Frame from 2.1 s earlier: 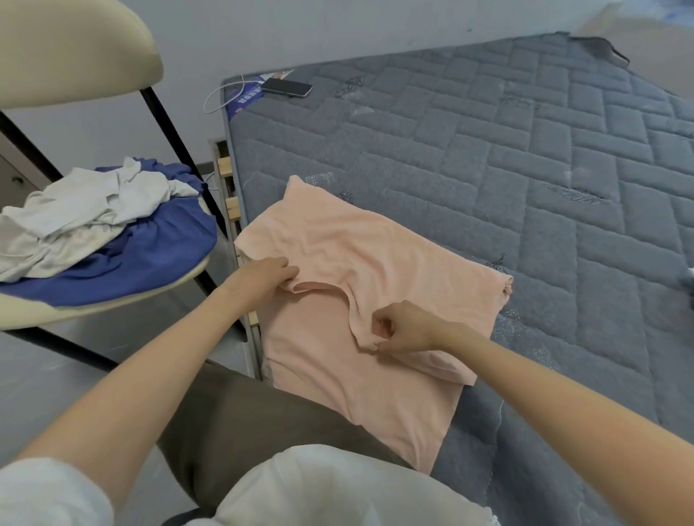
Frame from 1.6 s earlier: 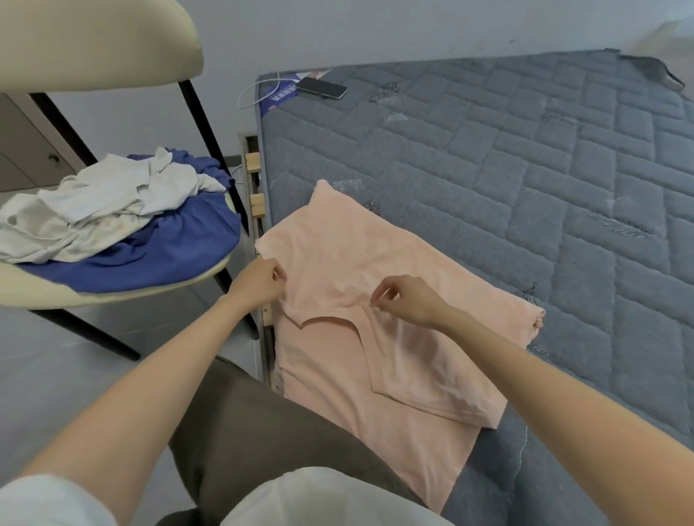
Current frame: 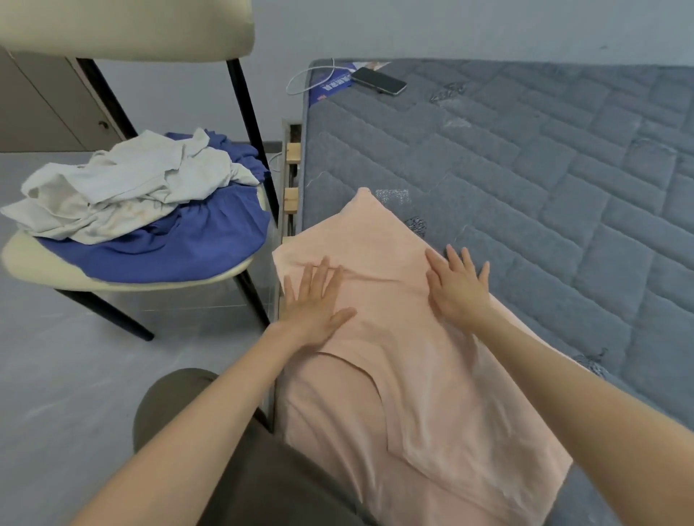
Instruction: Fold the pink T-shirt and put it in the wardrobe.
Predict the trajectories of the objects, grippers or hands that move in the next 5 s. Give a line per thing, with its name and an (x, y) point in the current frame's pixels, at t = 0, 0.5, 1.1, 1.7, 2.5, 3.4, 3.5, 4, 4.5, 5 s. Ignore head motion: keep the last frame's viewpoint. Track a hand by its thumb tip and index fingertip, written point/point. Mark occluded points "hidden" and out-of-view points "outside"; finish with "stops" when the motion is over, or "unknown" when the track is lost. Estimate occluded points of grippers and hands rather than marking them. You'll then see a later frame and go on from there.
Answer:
pink T-shirt: (407, 358) (426, 381) (417, 388) (422, 395) (409, 383) (414, 390) (418, 393) (463, 345) (484, 317) (528, 266)
left hand: (352, 307)/(340, 264) (349, 356)/(357, 339) (344, 360)/(354, 355) outside/(534, 483) (496, 399)/(497, 397) (389, 241)/(399, 228) (388, 234)/(395, 225) (420, 178)/(429, 165) (427, 166)/(440, 157) (467, 111)/(474, 113)
right hand: (433, 270)/(430, 252) (401, 472)/(405, 406) (428, 443)/(412, 439) (604, 400)/(621, 405) (565, 377)/(592, 365) (504, 360)/(543, 363) (520, 348)/(556, 354) (640, 274)/(654, 282) (683, 248)/(688, 243) outside

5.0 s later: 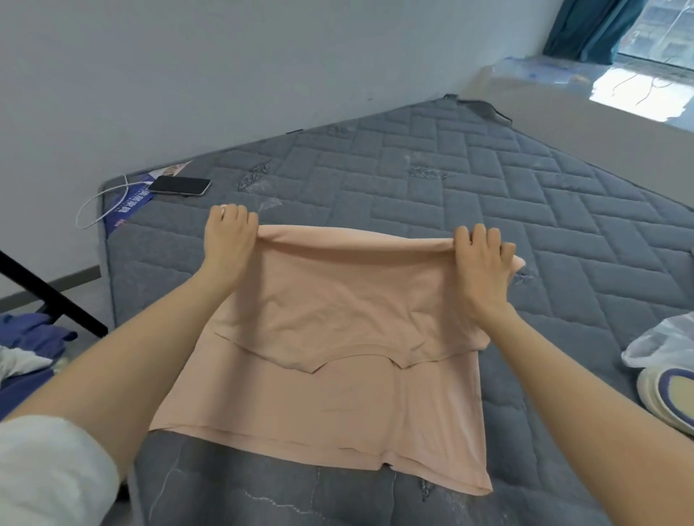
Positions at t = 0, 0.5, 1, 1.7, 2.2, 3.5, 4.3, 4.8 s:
pink T-shirt: (342, 347) (343, 393) (339, 399) (340, 407) (359, 401) (353, 400) (337, 400) (332, 399)
left hand: (234, 230)/(243, 227) (197, 346)/(211, 330) (193, 405)/(206, 393) (233, 463)/(227, 458) (216, 333)/(200, 337) (152, 380)/(158, 391) (301, 381)/(307, 355) (365, 379)/(362, 348)
right hand: (483, 261)/(466, 251) (457, 402)/(450, 397) (459, 460)/(448, 461) (366, 466)/(367, 443) (290, 372)/(294, 339) (244, 403)/(246, 367) (359, 382)/(358, 350) (437, 377)/(434, 345)

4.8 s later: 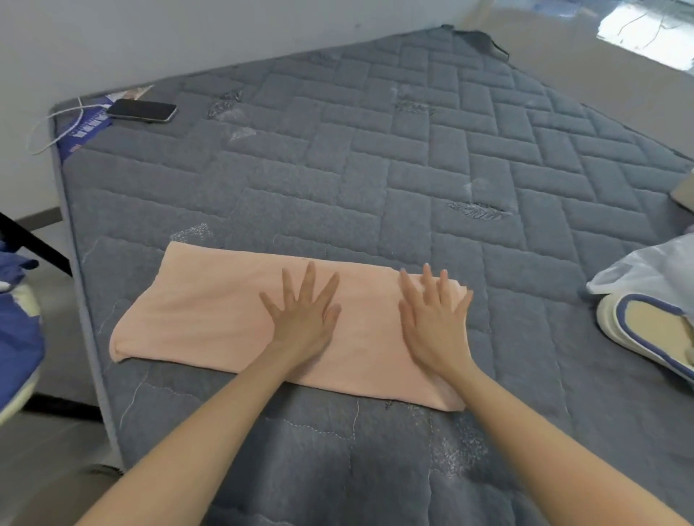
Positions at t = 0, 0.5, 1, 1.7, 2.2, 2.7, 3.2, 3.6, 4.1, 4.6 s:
pink T-shirt: (304, 320) (308, 322) (321, 323) (313, 311) (313, 306) (303, 334) (286, 332) (301, 325) (195, 231) (134, 107)
left hand: (336, 302)/(335, 273) (238, 312)/(225, 286) (118, 338)/(101, 327) (94, 346)/(101, 347) (89, 357)/(92, 351) (189, 346)/(190, 343) (163, 322)/(160, 318) (201, 316)/(201, 315) (43, 117)/(42, 129) (33, 86)/(32, 82)
right hand: (408, 299)/(407, 270) (403, 307)/(408, 281) (276, 287)/(273, 270) (169, 334)/(167, 335) (194, 331)/(180, 339) (242, 267)/(260, 258) (217, 242)/(233, 253) (225, 242)/(243, 255) (182, 79)/(177, 85) (228, 79)/(218, 59)

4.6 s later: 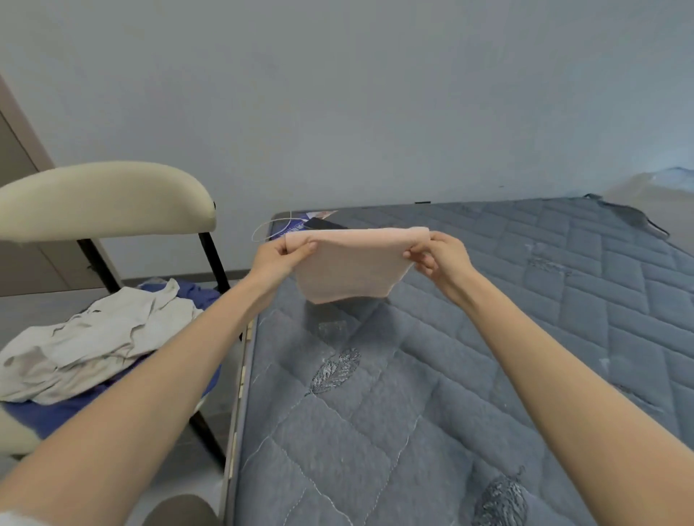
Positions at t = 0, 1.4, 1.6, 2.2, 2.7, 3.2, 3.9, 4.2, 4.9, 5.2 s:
pink T-shirt: (356, 260) (366, 413) (364, 392) (359, 381) (359, 384) (359, 385) (302, 361) (174, 384) outside hidden
left hand: (315, 244)/(312, 239) (338, 434)/(326, 384) (340, 396)/(330, 360) (318, 363)/(297, 345) (339, 372)/(329, 347) (324, 367)/(300, 358) (246, 331)/(242, 340) (82, 368)/(75, 379) outside unknown
right hand: (414, 253)/(414, 244) (406, 425)/(415, 379) (395, 390)/(407, 355) (395, 358)/(414, 337) (374, 368)/(373, 346) (391, 364)/(408, 342) (343, 320)/(347, 321) (224, 325)/(233, 321) outside unknown

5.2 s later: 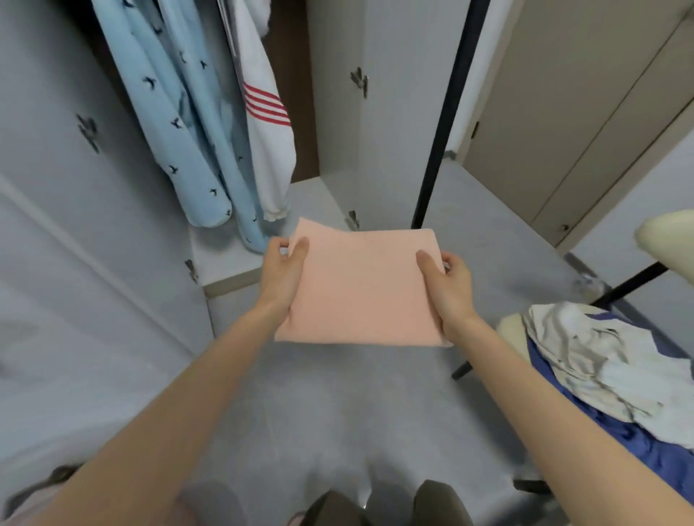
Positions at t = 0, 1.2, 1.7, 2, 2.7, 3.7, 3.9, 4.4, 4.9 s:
pink T-shirt: (363, 285) outside outside outside outside outside outside outside outside
left hand: (301, 237)/(297, 245) outside outside outside outside outside outside outside outside
right hand: (422, 251)/(428, 254) outside outside outside outside outside outside outside outside

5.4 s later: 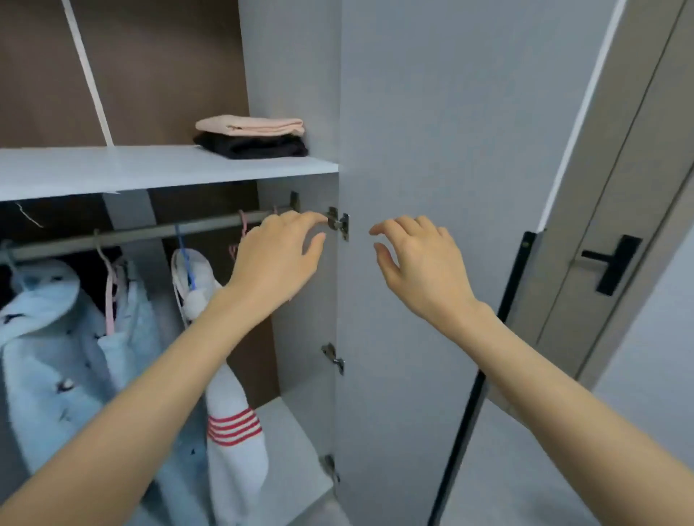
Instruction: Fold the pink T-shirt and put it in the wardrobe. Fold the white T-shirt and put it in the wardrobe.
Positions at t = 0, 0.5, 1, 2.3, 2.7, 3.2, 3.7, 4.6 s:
left hand: (323, 231)/(326, 211) (449, 443)/(446, 409) outside outside outside outside outside unknown
right hand: (382, 244)/(376, 232) (553, 476)/(536, 448) outside outside outside outside unknown

